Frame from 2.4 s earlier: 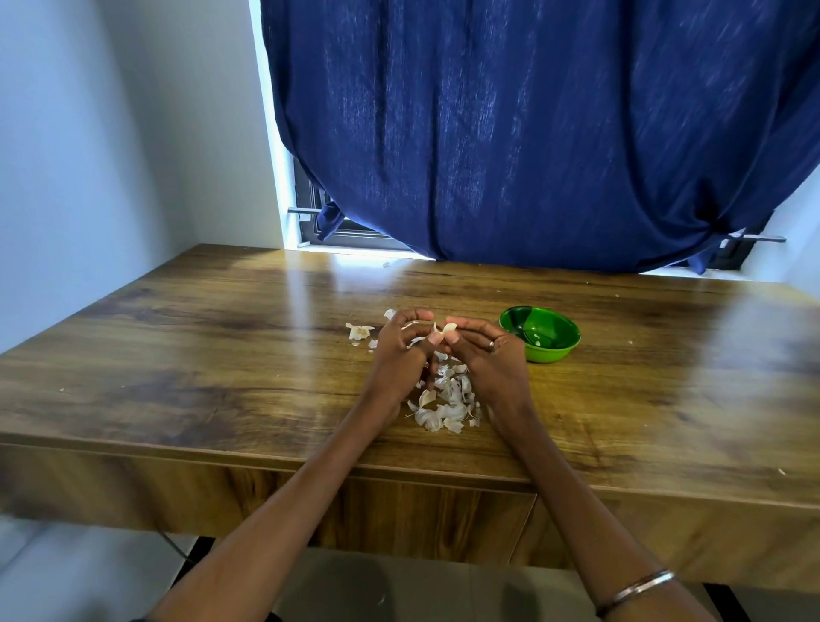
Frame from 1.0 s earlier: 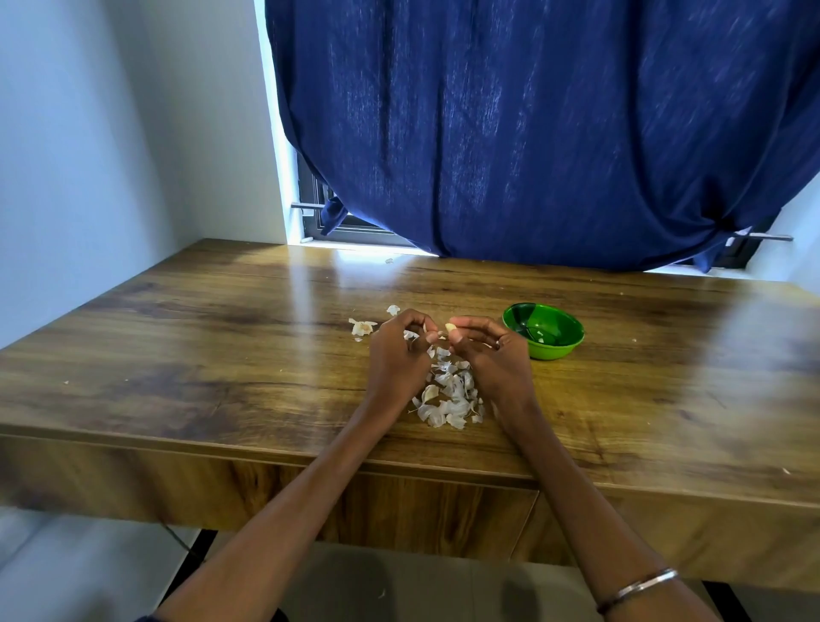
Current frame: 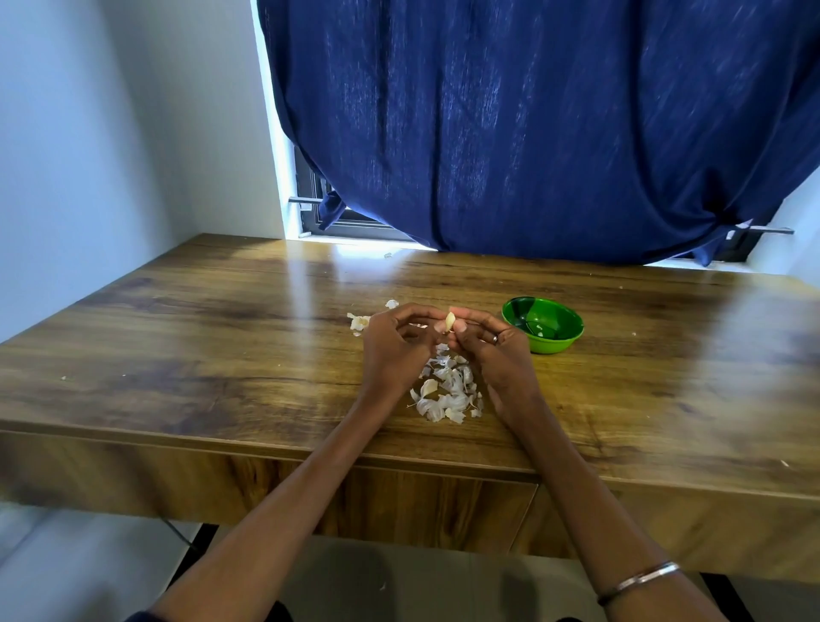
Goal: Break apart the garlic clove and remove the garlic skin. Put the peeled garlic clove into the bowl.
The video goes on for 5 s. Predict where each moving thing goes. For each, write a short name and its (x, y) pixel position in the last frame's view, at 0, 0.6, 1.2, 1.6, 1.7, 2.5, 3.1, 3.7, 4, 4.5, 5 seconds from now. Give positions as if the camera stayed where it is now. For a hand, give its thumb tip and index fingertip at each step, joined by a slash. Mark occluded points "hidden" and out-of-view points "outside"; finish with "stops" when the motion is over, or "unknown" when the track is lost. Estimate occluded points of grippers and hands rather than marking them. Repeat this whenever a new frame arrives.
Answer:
small garlic clove: (450, 319) (449, 321) (447, 325) (445, 325) (444, 325) (447, 328) (450, 323) (455, 322) (510, 300) (524, 316) (538, 331)
left hand: (441, 325)/(443, 315) (443, 327)/(430, 304) (450, 328)/(422, 312) (452, 329)/(419, 314) (447, 329)/(419, 316) (441, 332)/(435, 317) (433, 328)/(426, 315) (421, 329)/(433, 321) (403, 338)/(423, 320) stops
right hand: (453, 328)/(452, 312) (451, 329)/(449, 314) (447, 334)/(450, 319) (448, 333)/(448, 320) (450, 330)/(446, 319) (447, 335)/(445, 319) (448, 331)/(446, 317) (461, 323)/(459, 310) (513, 301)/(513, 286) (507, 302)/(496, 289) (454, 339)/(450, 330)

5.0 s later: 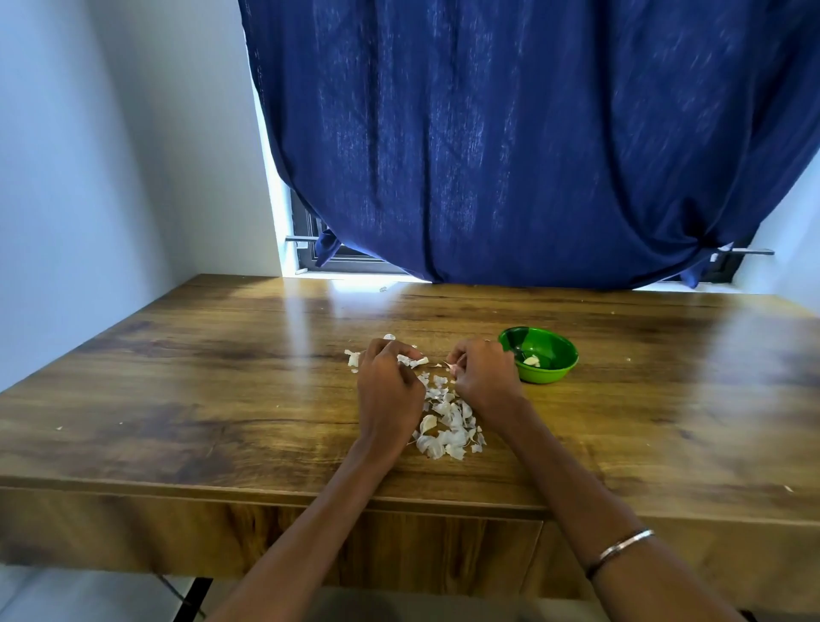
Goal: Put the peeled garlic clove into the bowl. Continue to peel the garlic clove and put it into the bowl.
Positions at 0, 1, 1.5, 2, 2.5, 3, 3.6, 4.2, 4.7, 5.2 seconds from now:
left hand: (399, 372)/(415, 354) (437, 363)/(439, 355) (441, 368)/(440, 356) (440, 369)/(439, 361) (428, 361)/(428, 352) (437, 363)/(431, 355) (443, 363)/(443, 358) (443, 365)/(449, 366) (445, 358)/(449, 377) (440, 354)/(444, 391)
right hand: (452, 372)/(447, 363) (447, 377)/(443, 363) (441, 376)/(449, 359) (445, 365)/(446, 355) (450, 368)/(449, 358) (435, 366)/(441, 359) (445, 366)/(448, 349) (449, 366)/(461, 340) (439, 360)/(462, 342) (448, 369)/(466, 346)

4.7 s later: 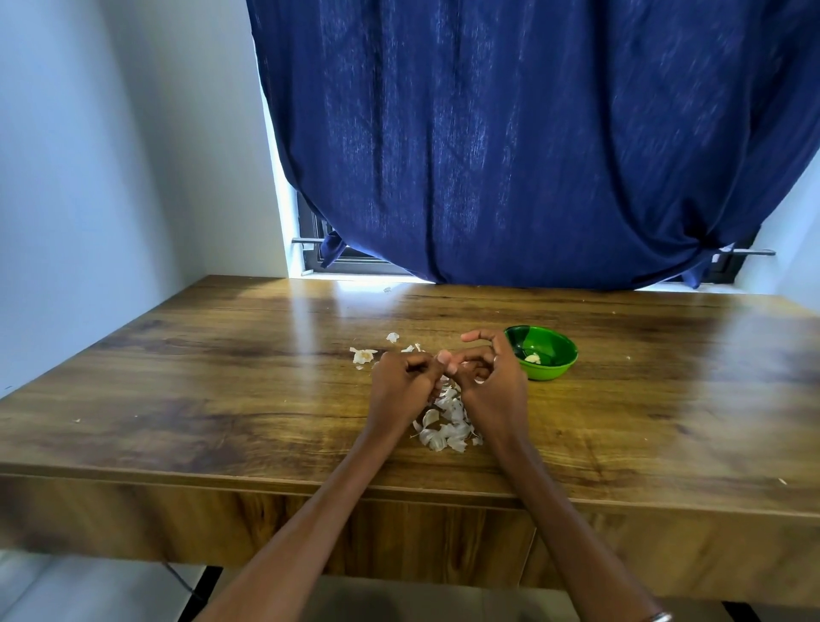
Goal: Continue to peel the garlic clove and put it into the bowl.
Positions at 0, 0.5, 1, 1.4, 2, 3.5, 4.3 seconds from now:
left hand: (447, 354)/(450, 372) (442, 350)/(445, 386) (441, 353)/(447, 379) (440, 342)/(451, 384) (454, 360)/(442, 343) (437, 354)/(445, 342) (442, 355)/(452, 358)

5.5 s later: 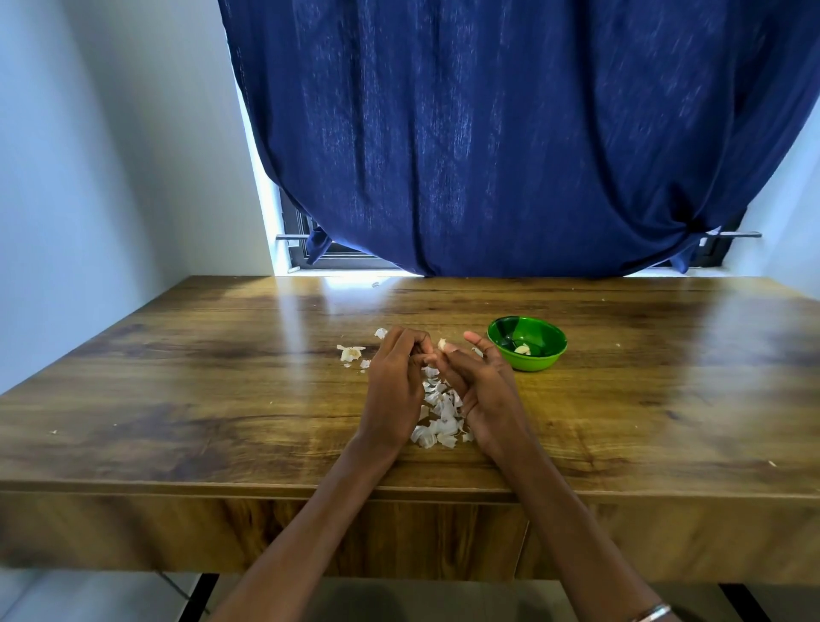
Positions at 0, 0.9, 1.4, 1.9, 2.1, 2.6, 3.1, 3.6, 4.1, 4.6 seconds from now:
small garlic clove: (438, 349) (436, 355) (439, 360) (444, 363) (444, 364) (445, 361) (444, 360) (438, 358) (423, 348) (417, 343)
left hand: (411, 353)/(427, 350) (432, 352)/(431, 348) (429, 366)/(442, 347) (428, 383)/(443, 368) (421, 385)/(439, 371) (426, 387)/(439, 368) (438, 360)/(446, 350) (435, 364)/(437, 353) (422, 356)/(425, 346) (415, 352)/(421, 343)
right hand: (442, 351)/(456, 331) (435, 354)/(452, 331) (441, 359)/(453, 330) (444, 370)/(451, 346) (445, 373)/(451, 350) (451, 362)/(458, 337) (450, 358)/(461, 325) (448, 362)/(454, 331) (445, 368)/(448, 331) (437, 367)/(447, 332)

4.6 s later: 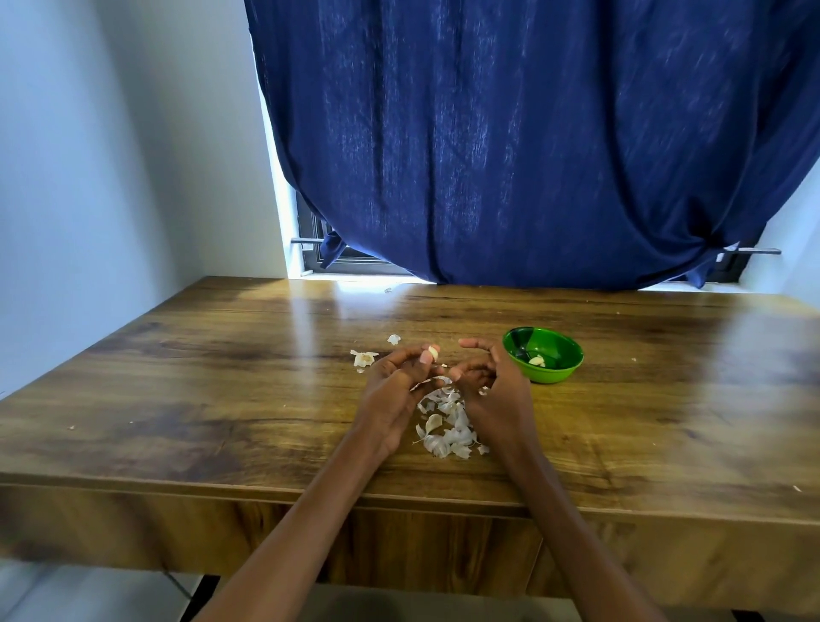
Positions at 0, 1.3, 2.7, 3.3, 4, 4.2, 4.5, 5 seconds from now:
small garlic clove: (433, 351) (453, 365) (447, 370) (451, 367) (455, 366) (455, 366) (461, 363) (457, 374)
left hand: (430, 360)/(437, 352) (448, 368)/(455, 362) (452, 375)/(444, 367) (442, 369)/(449, 367) (448, 370)/(451, 372) (446, 370)/(451, 374) (444, 374)/(449, 373) (443, 370)/(455, 360)
right hand: (452, 376)/(463, 341) (452, 371)/(476, 338) (447, 381)/(475, 336) (451, 370)/(485, 332) (460, 372)/(480, 337) (460, 371)/(476, 339) (466, 368)/(477, 343) (461, 370)/(470, 351)

